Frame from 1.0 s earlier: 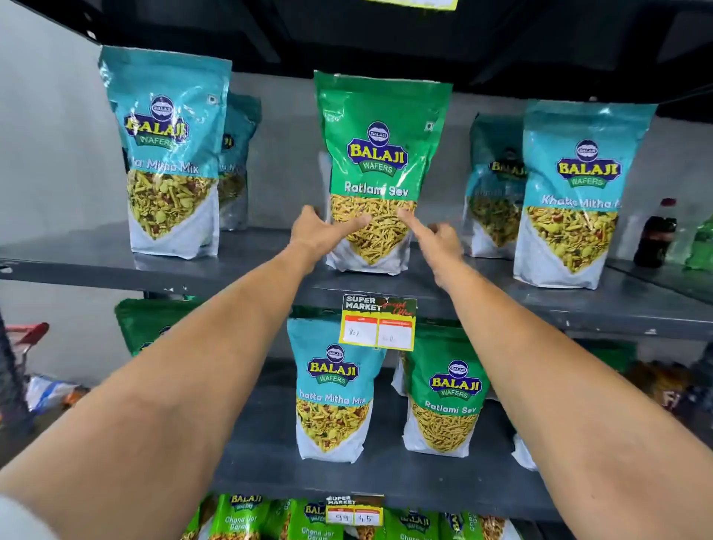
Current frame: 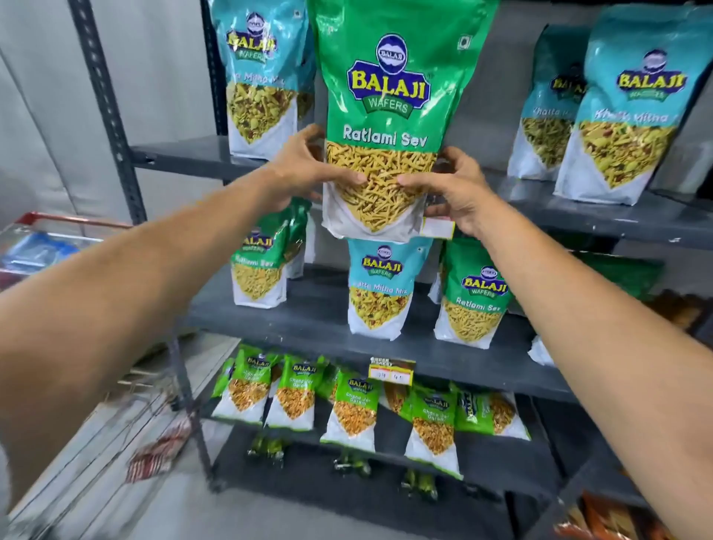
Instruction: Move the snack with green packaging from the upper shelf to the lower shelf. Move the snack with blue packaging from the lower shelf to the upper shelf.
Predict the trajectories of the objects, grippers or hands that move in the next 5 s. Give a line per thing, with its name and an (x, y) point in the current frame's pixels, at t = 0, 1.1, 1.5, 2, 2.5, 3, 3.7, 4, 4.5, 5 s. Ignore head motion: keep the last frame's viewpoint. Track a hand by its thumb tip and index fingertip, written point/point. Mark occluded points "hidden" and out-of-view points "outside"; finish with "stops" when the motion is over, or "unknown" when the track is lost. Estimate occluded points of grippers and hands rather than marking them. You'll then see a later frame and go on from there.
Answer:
green Balaji Ratlami Sev snack pouch: (388, 106) (299, 266) stops
blue Balaji Khatta Mitha snack pouch: (381, 284) (381, 284) (381, 284) (382, 275) (394, 291) (401, 288) (454, 70) (444, 72) (437, 88) (405, 162)
left hand: (367, 180)/(338, 139) (287, 300)/(280, 275) (302, 313)/(284, 313) (376, 310)/(351, 285) (380, 328)/(364, 298) (387, 349)/(360, 291) (439, 129)/(404, 94) (432, 118)/(405, 88) (427, 131)/(396, 106) (368, 205)/(348, 190)
right hand: (396, 181)/(418, 154) (306, 299)/(325, 282) (334, 323)/(350, 317) (380, 314)/(413, 300) (392, 337)/(411, 317) (406, 356)/(432, 327) (459, 136)/(490, 118) (450, 125)/(475, 110) (450, 139)/(475, 121) (436, 216)/(447, 218)

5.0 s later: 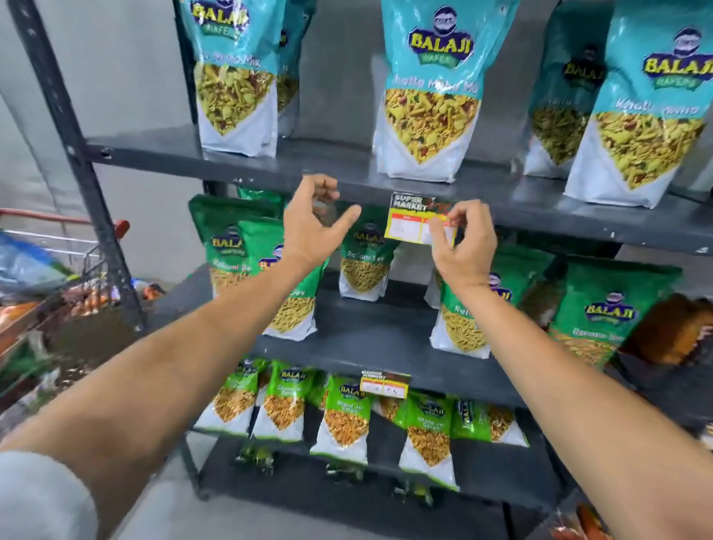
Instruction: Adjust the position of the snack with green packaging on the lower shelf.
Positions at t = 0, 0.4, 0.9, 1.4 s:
green Balaji Ratlami Sev snack pouch: (286, 284) (286, 284) (288, 272) (337, 262)
left hand: (358, 209)/(335, 191) (294, 307)/(269, 290) (280, 305)/(255, 287) (331, 295)/(310, 276)
right hand: (436, 221)/(449, 224) (335, 327)/(356, 313) (290, 319)/(310, 300) (340, 308)/(357, 289)

